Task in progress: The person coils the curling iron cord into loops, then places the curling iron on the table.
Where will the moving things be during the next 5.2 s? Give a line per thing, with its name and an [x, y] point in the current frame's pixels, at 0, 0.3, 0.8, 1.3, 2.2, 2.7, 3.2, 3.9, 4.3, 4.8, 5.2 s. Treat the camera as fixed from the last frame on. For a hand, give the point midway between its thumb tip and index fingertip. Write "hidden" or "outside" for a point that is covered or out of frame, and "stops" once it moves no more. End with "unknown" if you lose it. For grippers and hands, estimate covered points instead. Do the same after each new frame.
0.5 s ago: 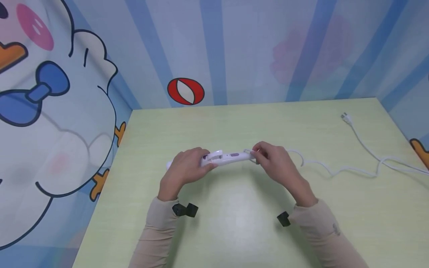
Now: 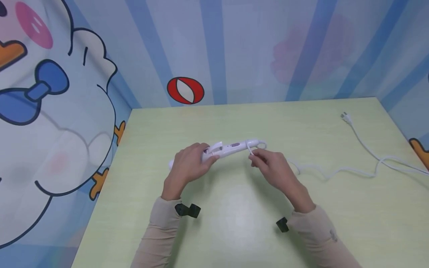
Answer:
white curling iron with cord: [216, 153] [216, 151] [218, 155] [221, 164] [217, 159] [214, 149] [215, 147] [221, 156] [220, 159] [219, 153] [218, 146]
left hand: [214, 152] [214, 151] [215, 153] [219, 164] [217, 161] [213, 151] [215, 148] [217, 159] [220, 164] [221, 158] [219, 149]
right hand: [247, 156] [248, 158] [252, 160] [256, 157] [251, 149] [250, 146] [249, 151] [255, 152] [256, 144] [257, 141] [252, 142]

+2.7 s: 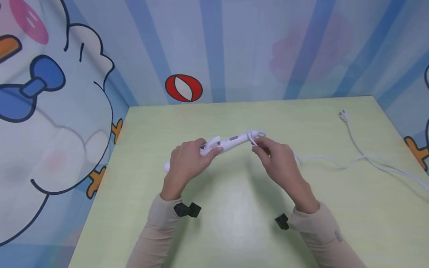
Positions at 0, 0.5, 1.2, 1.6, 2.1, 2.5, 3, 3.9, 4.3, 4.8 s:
white curling iron with cord: [214, 147] [215, 145] [220, 154] [219, 157] [218, 151] [217, 144] [217, 139] [224, 145] [225, 152] [226, 158]
left hand: [213, 149] [214, 146] [217, 157] [219, 162] [220, 156] [219, 147] [217, 142] [223, 149] [225, 157] [227, 162]
right hand: [249, 144] [249, 149] [254, 150] [255, 142] [256, 139] [251, 140] [250, 143] [252, 146] [256, 146] [259, 143]

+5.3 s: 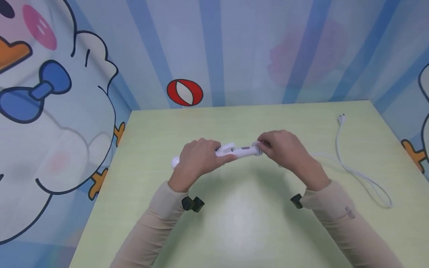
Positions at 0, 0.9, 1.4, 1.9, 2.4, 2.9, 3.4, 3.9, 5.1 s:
white curling iron with cord: [223, 153] [221, 140] [227, 149] [227, 158] [225, 155] [223, 149] [220, 139] [227, 143] [228, 157]
left hand: [225, 156] [222, 145] [225, 153] [227, 162] [225, 160] [224, 152] [221, 143] [225, 148] [229, 161]

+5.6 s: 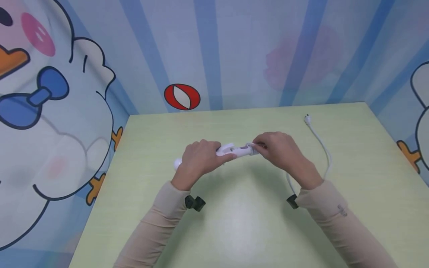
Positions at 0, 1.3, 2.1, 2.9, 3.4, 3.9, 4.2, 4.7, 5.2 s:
white curling iron with cord: [223, 153] [224, 145] [230, 162] [223, 167] [217, 155] [213, 145] [211, 143] [221, 146] [225, 157]
left hand: [225, 156] [222, 147] [226, 165] [222, 171] [219, 157] [215, 148] [212, 145] [219, 149] [223, 159]
right hand: [249, 146] [249, 146] [252, 147] [246, 150] [246, 149] [245, 151] [244, 160] [244, 154] [246, 151]

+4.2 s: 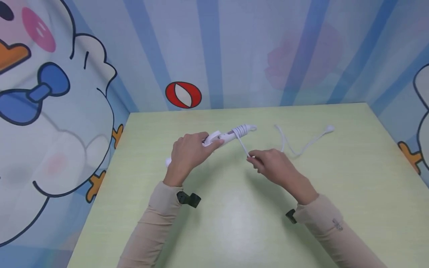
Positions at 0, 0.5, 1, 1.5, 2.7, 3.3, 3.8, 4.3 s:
white curling iron with cord: [212, 141] [223, 145] [227, 156] [228, 168] [220, 148] [223, 147] [228, 156] [230, 168]
left hand: [214, 144] [221, 148] [225, 158] [225, 171] [219, 151] [224, 148] [226, 157] [226, 171]
right hand: [245, 159] [246, 153] [248, 150] [247, 148] [245, 146] [243, 153] [246, 151] [246, 150]

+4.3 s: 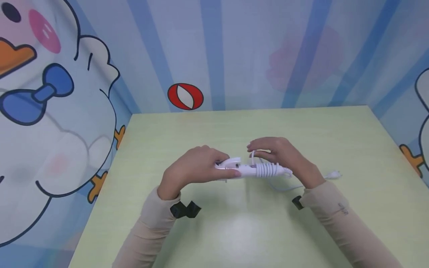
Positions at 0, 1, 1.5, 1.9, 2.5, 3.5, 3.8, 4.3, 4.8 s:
white curling iron with cord: [233, 169] [224, 151] [222, 145] [228, 150] [230, 163] [229, 168] [226, 160] [223, 147] [230, 151]
left hand: [229, 172] [224, 154] [224, 146] [229, 150] [227, 164] [231, 170] [228, 161] [224, 147] [231, 149]

